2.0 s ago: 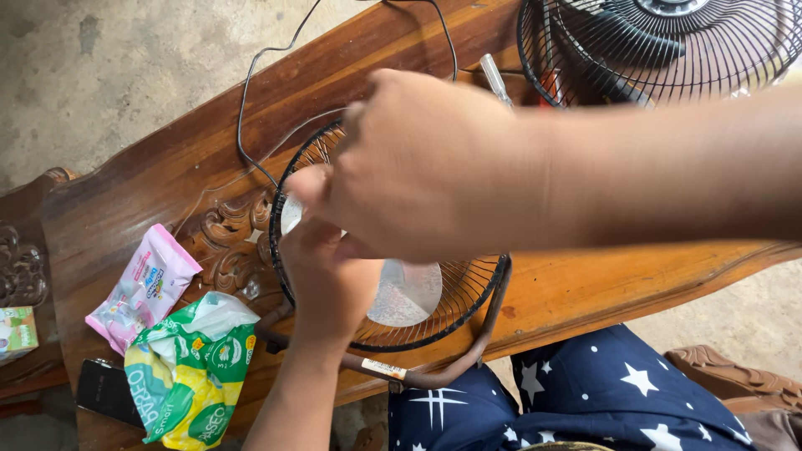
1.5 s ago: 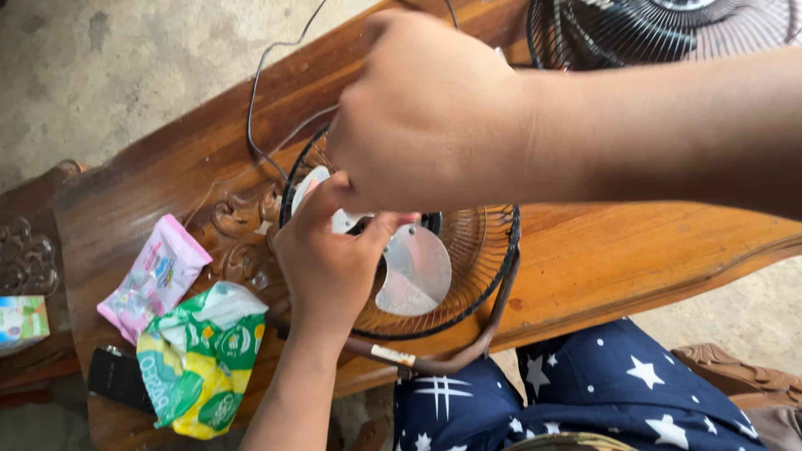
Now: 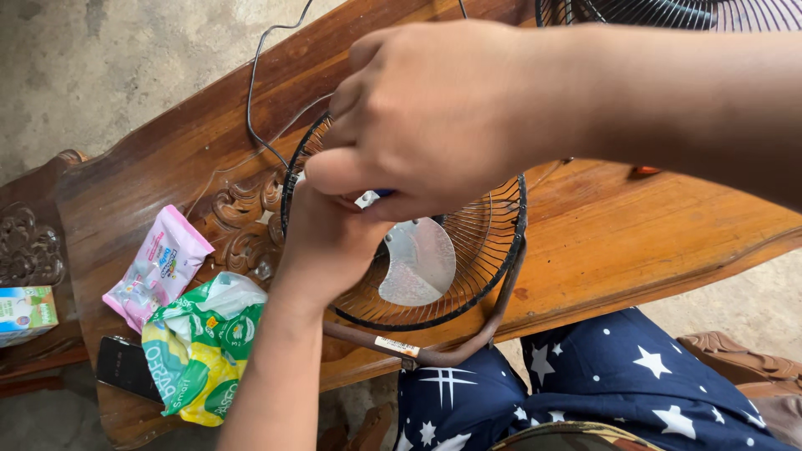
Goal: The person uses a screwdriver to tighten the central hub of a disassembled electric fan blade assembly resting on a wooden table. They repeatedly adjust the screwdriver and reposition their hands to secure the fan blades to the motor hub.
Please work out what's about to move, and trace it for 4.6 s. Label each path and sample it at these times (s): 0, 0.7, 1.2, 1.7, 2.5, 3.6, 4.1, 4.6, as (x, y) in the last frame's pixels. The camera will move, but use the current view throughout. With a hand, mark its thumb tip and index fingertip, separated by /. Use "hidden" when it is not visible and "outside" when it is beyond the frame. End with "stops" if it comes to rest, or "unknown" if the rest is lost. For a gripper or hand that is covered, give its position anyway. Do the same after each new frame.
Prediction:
blue-handled screwdriver: (380, 194) (351, 183) (371, 202) (374, 177) (352, 172) hidden (312, 187) hidden
left hand: (409, 198)/(401, 176) (400, 198)/(399, 184) (390, 214)/(387, 191) (409, 204)/(398, 182) (378, 209)/(398, 206) (376, 204)/(380, 191) (390, 199)/(361, 180) (351, 177)/(336, 166)
right hand: (372, 227)/(372, 167) (339, 196)/(377, 132) (370, 231)/(345, 155) (369, 240)/(352, 154) (343, 207)/(384, 129) (351, 226)/(330, 192) (318, 221)/(313, 180) (330, 180)/(330, 145)

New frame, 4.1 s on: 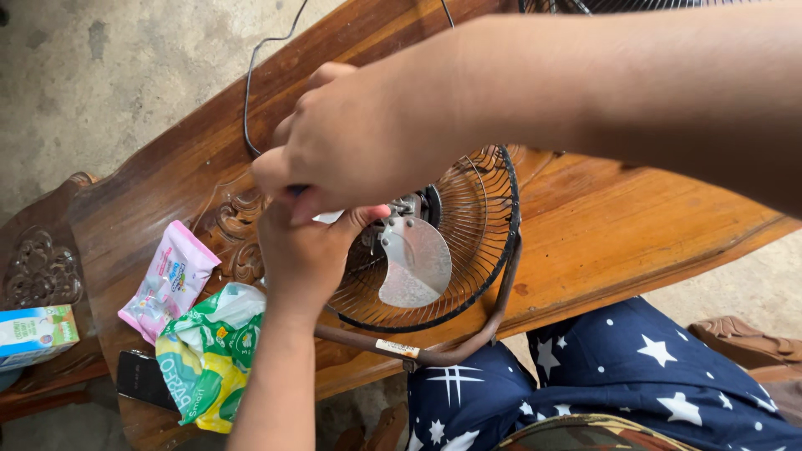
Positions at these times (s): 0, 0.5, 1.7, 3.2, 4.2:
blue-handled screwdriver: (298, 192) hidden (619, 217) (599, 211) (599, 211)
red-handled screwdriver: (554, 78) (554, 78) (554, 78) hidden (353, 136)
black wire front fan grille: (639, 4) (639, 4) outside outside outside
left hand: (378, 200)/(348, 183) (340, 181)/(323, 171) (595, 210)/(589, 215) (566, 79)/(530, 60) (312, 65)/(358, 121)
right hand: (304, 224)/(299, 185) (316, 183)/(314, 149) (640, 123)/(637, 88) (650, 102)/(654, 71) (368, 172)/(362, 120)

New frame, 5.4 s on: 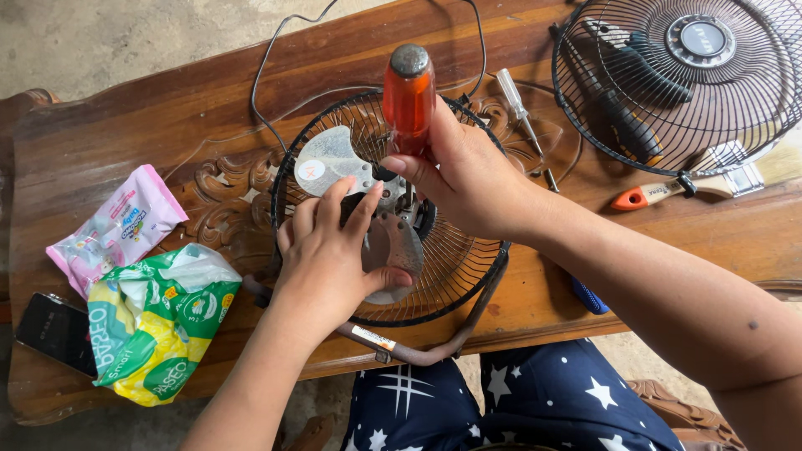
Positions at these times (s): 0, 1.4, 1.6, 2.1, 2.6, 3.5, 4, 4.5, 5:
blue-handled screwdriver: (581, 288) (581, 288) (581, 288) (581, 288) (572, 272) (407, 110) (412, 124) (409, 132) (400, 136)
red-handled screwdriver: (409, 119) (377, 197) (353, 161) (667, 105) (577, 193) (558, 252) stops
silver three-blade fan propeller: (385, 194) (380, 213) stops
left hand: (408, 287)/(382, 178) (383, 193)/(410, 133) (381, 174)/(342, 127) (430, 240)/(404, 183) (567, 282)/(570, 278) (441, 132)/(417, 76) (420, 152)/(400, 78) (425, 154)/(405, 75) (415, 156)/(395, 77)
right hand: (391, 163)/(398, 120) (384, 206)/(352, 157) (375, 198)/(355, 159) (568, 126)/(584, 114) (571, 187)/(546, 178) (539, 131)/(520, 108) (390, 149)/(409, 83) (391, 154)/(408, 92) (393, 154)/(373, 76)

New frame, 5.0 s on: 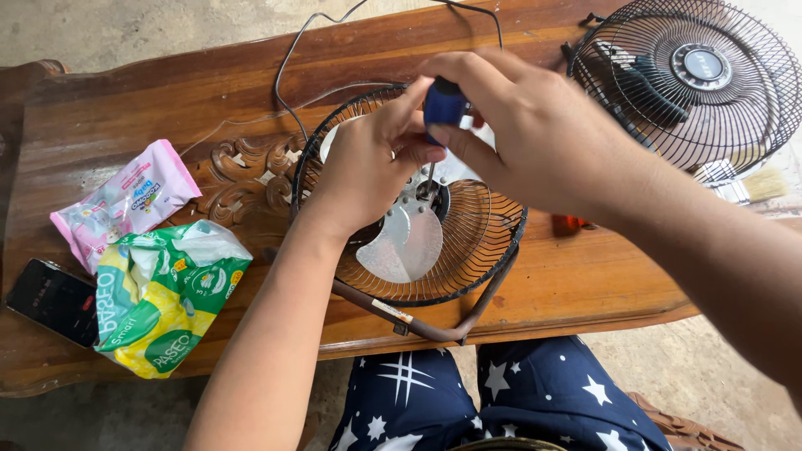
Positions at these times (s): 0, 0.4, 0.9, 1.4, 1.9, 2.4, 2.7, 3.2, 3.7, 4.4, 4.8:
blue-handled screwdriver: (440, 123) (418, 131) (424, 137) (429, 143) (435, 149) (437, 176) (431, 178) hidden hidden hidden hidden
left hand: (442, 148)/(434, 72) (429, 151)/(433, 135) (455, 162)/(445, 144) (450, 164)/(448, 156) (447, 166)/(452, 133) (440, 163)/(442, 153) (438, 153)/(427, 137) (437, 166)/(428, 154) (442, 162)/(429, 152) (450, 173)/(435, 153) (446, 169)/(431, 154)
right hand: (439, 134)/(431, 61) (386, 117)/(422, 74) (405, 113)/(474, 114) (426, 125)/(474, 119) (409, 140)/(439, 102) (408, 174)/(413, 149) (391, 143)/(417, 97) (405, 153)/(429, 137) (413, 150)/(444, 124) (412, 181)/(402, 165) (387, 143)/(421, 109)

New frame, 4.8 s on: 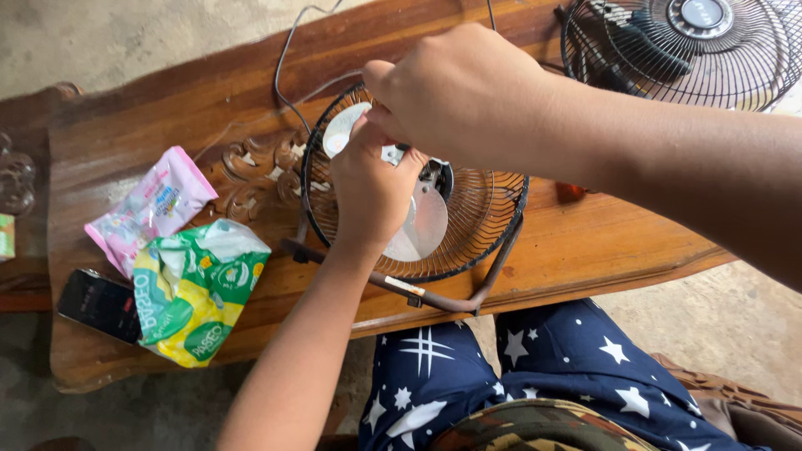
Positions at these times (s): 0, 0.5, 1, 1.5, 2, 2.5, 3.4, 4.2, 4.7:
blue-handled screwdriver: hidden hidden hidden hidden (425, 147) (463, 149) (432, 160) (426, 155) (422, 152)
left hand: (433, 144)/(417, 131) (433, 145)/(428, 134) (428, 143)/(415, 122) (452, 142)/(436, 122) (430, 182)/(396, 134) (447, 213)/(389, 194) (446, 210)/(390, 196) (446, 212)/(399, 197) (446, 208)/(397, 197)
right hand: (368, 123)/(398, 85) (401, 139)/(401, 121) (375, 173)/(352, 156) (430, 134)/(412, 67) (444, 124)/(431, 99) (458, 152)/(499, 142) (470, 182)/(497, 158) (468, 139)/(465, 125) (462, 134)/(454, 121)

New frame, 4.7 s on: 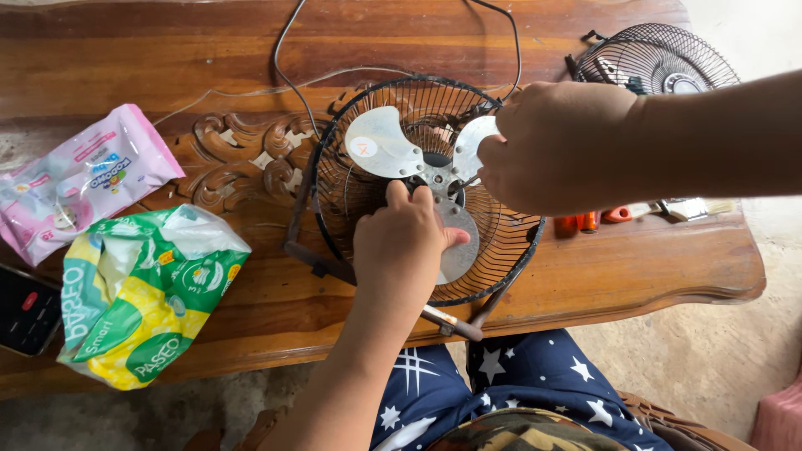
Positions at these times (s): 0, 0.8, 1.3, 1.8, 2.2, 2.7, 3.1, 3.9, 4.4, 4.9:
blue-handled screwdriver: (474, 180) (487, 168) (494, 154) (483, 173) (481, 168) (485, 160) (490, 165) (481, 159) (482, 167) (506, 169)
left hand: (472, 237)/(420, 216) (494, 185)/(483, 167) (492, 174)/(482, 171) (484, 170)/(474, 176) (481, 177)/(476, 175) (505, 178)/(498, 162) (514, 180)/(514, 152) (500, 175)/(497, 154) (511, 186)/(512, 170) (497, 192)/(501, 163)
right hand: (523, 174)/(517, 160) (475, 153)/(476, 146) (488, 172)/(497, 157) (501, 172)/(522, 156) (524, 166)/(485, 170) (519, 167)/(487, 162) (485, 161)/(511, 137) (499, 186)/(524, 153) (490, 174)/(526, 146) (494, 198)/(524, 145)

